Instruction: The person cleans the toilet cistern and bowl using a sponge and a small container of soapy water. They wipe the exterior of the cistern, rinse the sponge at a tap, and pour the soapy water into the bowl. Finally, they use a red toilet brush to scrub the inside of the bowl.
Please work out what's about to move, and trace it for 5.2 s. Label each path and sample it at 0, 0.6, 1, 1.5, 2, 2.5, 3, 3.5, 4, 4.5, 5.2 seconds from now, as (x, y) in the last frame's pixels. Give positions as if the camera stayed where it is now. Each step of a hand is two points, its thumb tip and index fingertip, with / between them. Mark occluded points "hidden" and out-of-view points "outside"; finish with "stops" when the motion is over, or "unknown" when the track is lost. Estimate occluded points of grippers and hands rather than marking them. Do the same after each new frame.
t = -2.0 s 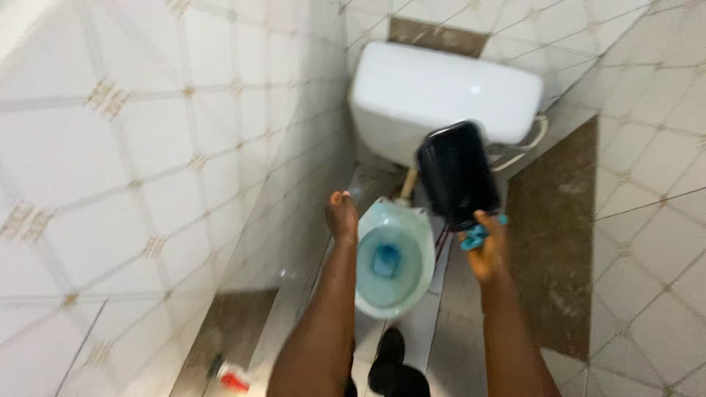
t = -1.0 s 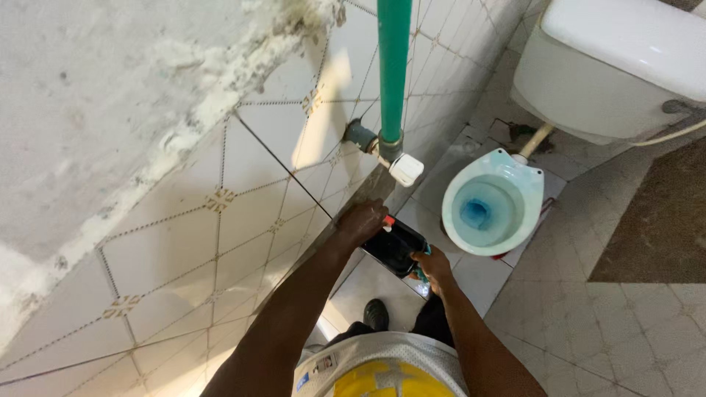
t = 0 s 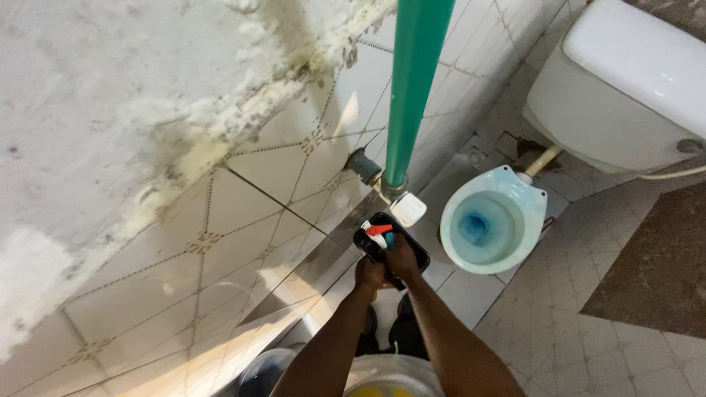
black rectangular plastic container: (392, 250) (390, 257) (385, 254) (385, 265) (381, 254) (393, 256) (397, 249) (397, 249) (401, 246) (401, 248) (395, 248)
teal scouring sponge: (389, 238) (374, 257) (373, 257) (376, 251) (374, 254) (394, 255) (404, 260) (402, 257) (403, 250) (402, 253) (402, 257)
left hand: (384, 258)/(385, 256) (382, 269)/(382, 261) (382, 271)/(382, 266) (377, 277)/(378, 274) (379, 267)/(380, 261) (383, 260)/(379, 258) (398, 236)/(394, 232) (389, 215)/(394, 217) (387, 239)/(385, 231) (384, 258)/(380, 255) (386, 264)/(378, 262)
right hand: (383, 240)/(386, 233) (370, 251)/(374, 240) (373, 255)/(372, 247) (369, 251)/(378, 244) (385, 258)/(382, 251) (420, 264)/(422, 260) (415, 269)/(419, 263) (416, 271)/(422, 264) (421, 268)/(425, 258) (420, 270)/(427, 264) (408, 272)/(408, 269)

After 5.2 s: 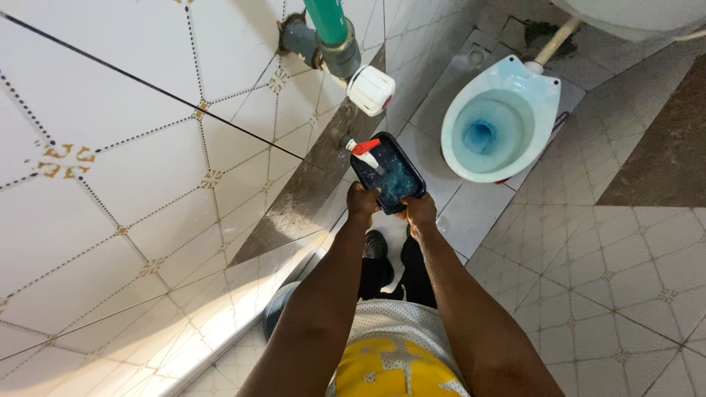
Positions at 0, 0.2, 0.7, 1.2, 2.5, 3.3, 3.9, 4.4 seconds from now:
black rectangular plastic container: (388, 173) (388, 176) (398, 191) (402, 195) (543, 191) outside outside outside
teal scouring sponge: (396, 182) (398, 184) (405, 199) (410, 200) (549, 190) outside outside outside
left hand: (380, 190)/(371, 189) (373, 184)/(362, 181) (393, 144)/(390, 136) (392, 159)/(394, 157) (519, 161)/(522, 160) outside outside outside
right hand: (403, 198)/(403, 194) (406, 199)/(408, 197) (415, 211)/(417, 208) (424, 218)/(427, 212) (580, 213)/(583, 216) outside outside outside

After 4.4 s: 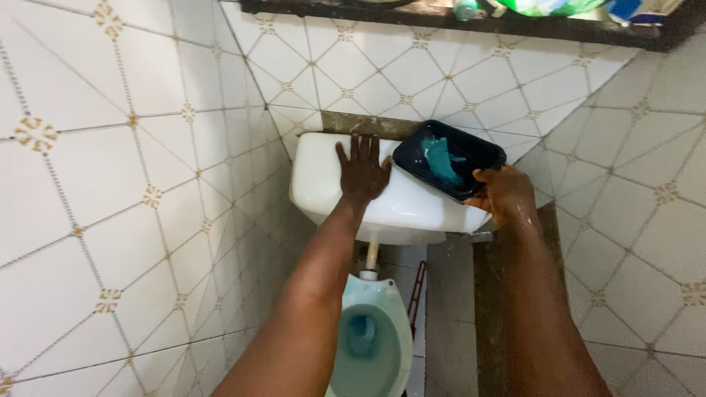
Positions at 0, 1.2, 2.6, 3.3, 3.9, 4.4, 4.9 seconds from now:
black rectangular plastic container: (448, 161) (365, 161) (487, 274) (476, 236) (449, 188) (447, 181) (449, 173)
teal scouring sponge: (440, 159) (356, 160) (477, 267) (469, 238) hidden hidden (439, 169)
left hand: (388, 160)/(374, 137) (315, 154)/(290, 143) (374, 195)/(364, 166) (442, 216)/(439, 212) (418, 162)/(417, 161) (412, 150)/(419, 160) (414, 142)/(413, 151)
right hand: (477, 169)/(479, 173) (386, 164)/(389, 160) (524, 305)/(522, 302) (516, 271)/(524, 269) (428, 188)/(428, 175) (418, 172)/(423, 167) (489, 181)/(513, 165)

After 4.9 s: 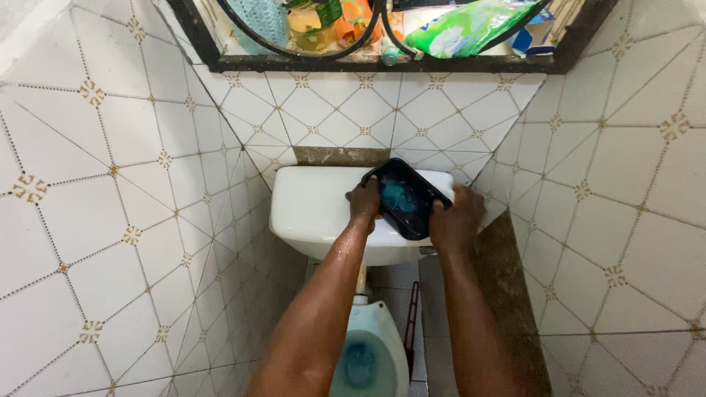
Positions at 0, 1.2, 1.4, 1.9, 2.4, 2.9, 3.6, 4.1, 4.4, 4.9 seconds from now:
black rectangular plastic container: (406, 198) (463, 225) (464, 192) (493, 222) (485, 224) (485, 278) (452, 293) (446, 278) (442, 295) (422, 284)
teal scouring sponge: (397, 196) (387, 180) (382, 200) (383, 199) (381, 201) (381, 202) (379, 207) (380, 207) (379, 210) (321, 242)
left hand: (373, 175)/(377, 183) (388, 184)/(378, 176) (380, 214)/(372, 192) (396, 244)/(374, 193) (395, 246)/(373, 193) (394, 247)/(372, 195) (382, 221)/(370, 196) (383, 221)/(366, 196) (374, 223)/(368, 203) (320, 250)/(314, 245)
right hand: (438, 202)/(455, 186) (503, 225)/(496, 226) (503, 184)/(498, 186) (510, 218)/(516, 230) (499, 216)/(509, 233) (505, 301)/(505, 311) (469, 305)/(470, 311) (449, 289)/(452, 299) (456, 310)/(453, 312) (431, 292)/(435, 306)

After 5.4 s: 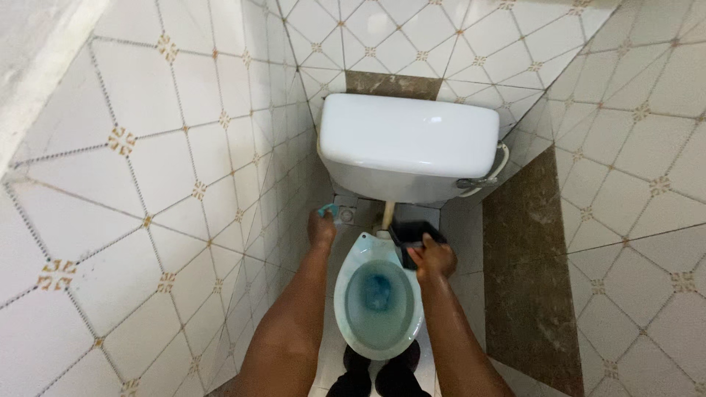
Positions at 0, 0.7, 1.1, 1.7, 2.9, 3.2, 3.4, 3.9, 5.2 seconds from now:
black rectangular plastic container: (416, 240) (380, 248) (360, 199) (333, 297) outside outside outside outside outside
teal scouring sponge: (328, 211) (316, 219) (313, 225) (319, 317) outside (299, 394) outside outside (293, 390)
left hand: (328, 210)/(323, 215) (316, 217)/(311, 221) (309, 224)/(300, 225) (313, 317)/(321, 316) outside outside outside outside/(276, 396) (284, 395)/(274, 381)
right hand: (427, 236)/(426, 242) (397, 236)/(394, 240) (381, 198)/(383, 203) (365, 314)/(364, 311) outside outside outside outside outside

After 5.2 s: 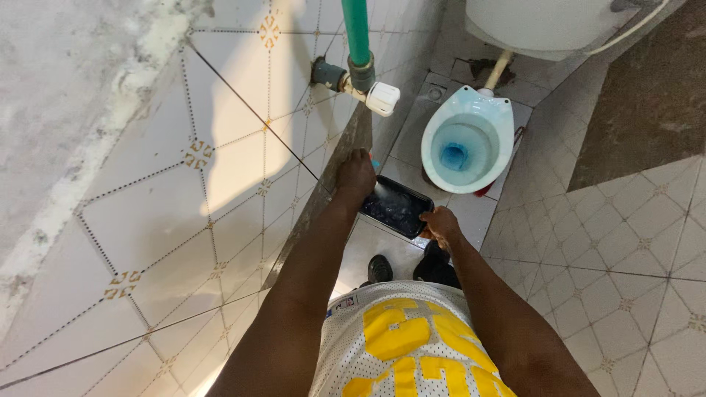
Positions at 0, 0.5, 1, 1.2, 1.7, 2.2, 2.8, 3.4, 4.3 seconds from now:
black rectangular plastic container: (394, 206) (398, 207) (401, 206) (397, 200) (408, 205) (426, 118) outside (436, 55) (466, 75)
teal scouring sponge: (375, 165) hidden hidden hidden (373, 188) (393, 105) (404, 104) (406, 101) (410, 98)
left hand: (367, 165)/(361, 154) (369, 172)/(365, 171) (369, 175)/(366, 171) (369, 178)/(368, 173) (363, 181)/(369, 180) (396, 105)/(396, 105) (407, 98)/(404, 96) (407, 96)/(405, 95) (404, 83)/(402, 89)
right hand: (421, 215)/(422, 217) (425, 217)/(426, 219) (429, 214)/(431, 215) (424, 210)/(425, 210) (436, 214)/(434, 217) (446, 128)/(442, 132) (490, 8)/(483, 14) (455, 58)/(450, 61) (487, 77)/(481, 78)

